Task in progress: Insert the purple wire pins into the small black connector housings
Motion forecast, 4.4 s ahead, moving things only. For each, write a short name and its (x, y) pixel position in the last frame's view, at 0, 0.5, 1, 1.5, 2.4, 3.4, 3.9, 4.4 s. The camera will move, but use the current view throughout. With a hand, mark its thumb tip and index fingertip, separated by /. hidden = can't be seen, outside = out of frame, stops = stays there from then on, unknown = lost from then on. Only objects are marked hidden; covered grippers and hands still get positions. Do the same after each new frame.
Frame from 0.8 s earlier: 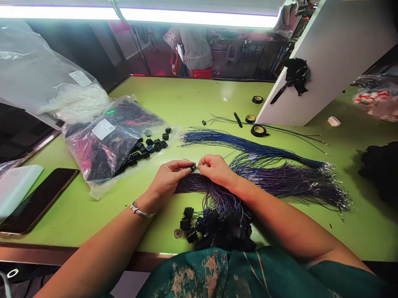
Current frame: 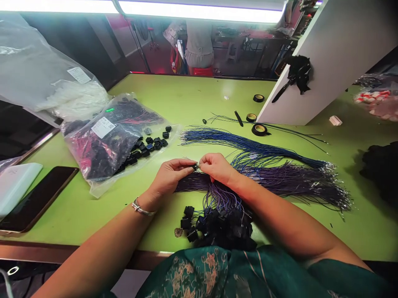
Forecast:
small black connector housing: hidden hidden hidden (155, 144) (166, 148) (186, 162) (187, 162) (189, 163)
thin blue wire with metal pin: (201, 171) (209, 176) hidden hidden hidden hidden hidden hidden
thin purple wire with metal pin: hidden hidden (196, 169) (196, 169) (184, 162) (194, 167) stops
left hand: (195, 169)/(195, 163) (199, 180)/(202, 178) outside/(258, 278) (159, 149)/(165, 142) (166, 149)/(166, 143) (186, 161)/(184, 158) (184, 162)/(186, 158) (190, 165)/(189, 160)
right hand: (200, 169)/(200, 169) (211, 153)/(214, 161) (205, 171)/(209, 173) (211, 173)/(211, 175) (189, 163)/(188, 167) (196, 163)/(195, 169) (196, 165)/(195, 169) (197, 167)/(197, 171)

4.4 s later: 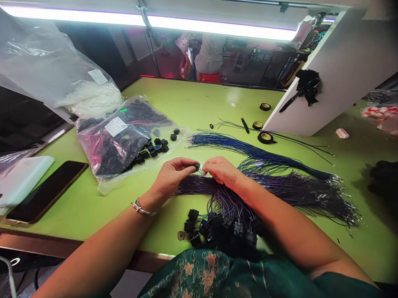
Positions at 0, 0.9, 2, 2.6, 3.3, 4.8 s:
small black connector housing: (197, 166) (199, 167) (198, 171) (200, 175) (196, 166) (199, 168)
thin purple wire with metal pin: (203, 172) (204, 172) (209, 174) (209, 179) (203, 175) (206, 176)
thin blue wire with metal pin: hidden hidden (214, 145) (187, 153) (204, 168) (207, 168)
left hand: (198, 168)/(197, 163) (200, 168)/(198, 164) (197, 170)/(198, 167) (202, 179)/(203, 173) (195, 168)/(194, 160) (200, 171)/(196, 172)
right hand: (204, 170)/(204, 174) (204, 170)/(205, 171) (214, 147)/(218, 148) (186, 155)/(185, 159) (207, 167)/(206, 173) (208, 170)/(209, 171)

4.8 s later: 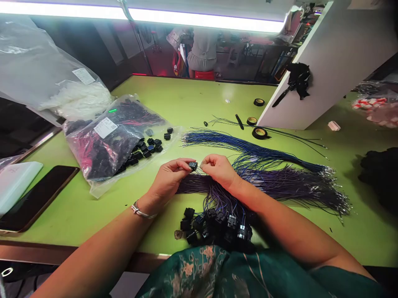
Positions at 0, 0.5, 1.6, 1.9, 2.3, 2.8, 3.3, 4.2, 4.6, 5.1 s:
small black connector housing: hidden hidden hidden hidden hidden (158, 143) (189, 162) (189, 164) stops
thin purple wire with metal pin: hidden hidden (206, 174) (201, 163) (189, 162) (200, 163) (199, 167) stops
left hand: (194, 170)/(190, 171) (195, 172)/(192, 174) (214, 211)/(222, 227) (246, 295)/outside (154, 147)/(159, 143) (161, 152)/(167, 150) (188, 161)/(188, 157) (189, 164)/(188, 162) (189, 163)/(188, 163) (191, 167)/(191, 158)
right hand: (202, 168)/(203, 169) (203, 169)/(202, 171) (213, 172)/(214, 173) (210, 168)/(210, 172) (190, 164)/(189, 166) (201, 162)/(201, 164) (200, 164)/(199, 169) (198, 167)/(198, 171) stops

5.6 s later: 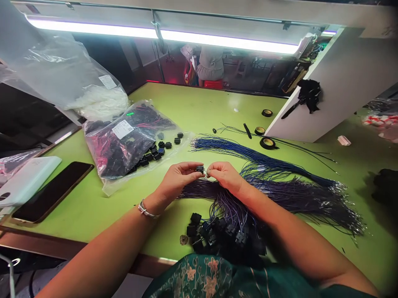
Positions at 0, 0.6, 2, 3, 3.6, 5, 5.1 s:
thin blue wire with metal pin: hidden hidden hidden hidden (218, 148) (209, 168) (208, 169)
left hand: (203, 174)/(204, 165) (199, 169)/(201, 164) (202, 170)/(202, 165) (204, 172)/(204, 168) (197, 167)/(197, 163) stops
right hand: (209, 173)/(208, 178) (209, 173)/(208, 177) (208, 171)/(208, 172) (207, 172)/(207, 175) (218, 152)/(219, 152) (210, 168)/(208, 170) (209, 168)/(207, 171)

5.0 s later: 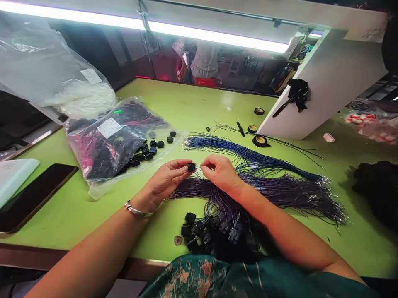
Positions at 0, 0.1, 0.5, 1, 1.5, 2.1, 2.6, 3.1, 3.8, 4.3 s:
small black connector housing: (192, 167) (192, 167) (193, 168) (193, 170) (196, 173) (195, 172) (195, 172) (197, 176) hidden hidden
small black connector housing: hidden hidden hidden hidden hidden hidden hidden hidden (150, 151) (159, 147)
thin purple wire with metal pin: (200, 176) (200, 177) (201, 177) (201, 179) (202, 181) (201, 182) (201, 183) (210, 184) hidden hidden
thin blue wire with metal pin: (202, 167) (202, 168) (202, 169) (201, 174) (201, 175) (201, 175) (200, 175) (210, 180) hidden hidden
left hand: (190, 168)/(191, 162) (190, 168)/(191, 162) (191, 168)/(192, 163) (192, 169)/(193, 166) (196, 171)/(196, 168) (195, 171)/(196, 167) (195, 171)/(196, 168) (199, 180)/(200, 173) (159, 153)/(156, 154) (165, 153)/(163, 146)
right hand: (203, 167)/(201, 169) (203, 167)/(201, 170) (204, 168)/(202, 172) (203, 171)/(204, 176) (201, 173)/(200, 176) (202, 173)/(200, 176) (202, 173)/(199, 175) (207, 163)/(208, 169) (204, 180)/(208, 183) (202, 172)/(201, 176)

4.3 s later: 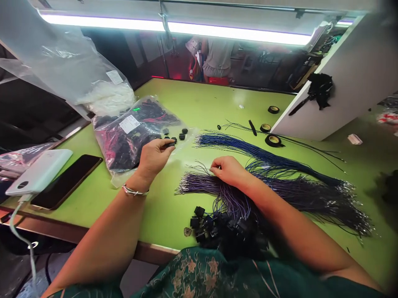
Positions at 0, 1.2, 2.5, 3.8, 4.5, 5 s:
small black connector housing: (172, 142) (198, 160) (201, 166) stops
left hand: (178, 149)/(176, 142) (201, 161)/(199, 156) (200, 163)/(204, 161) (202, 160)/(203, 161) (203, 162)/(204, 162) (205, 166)/(204, 161)

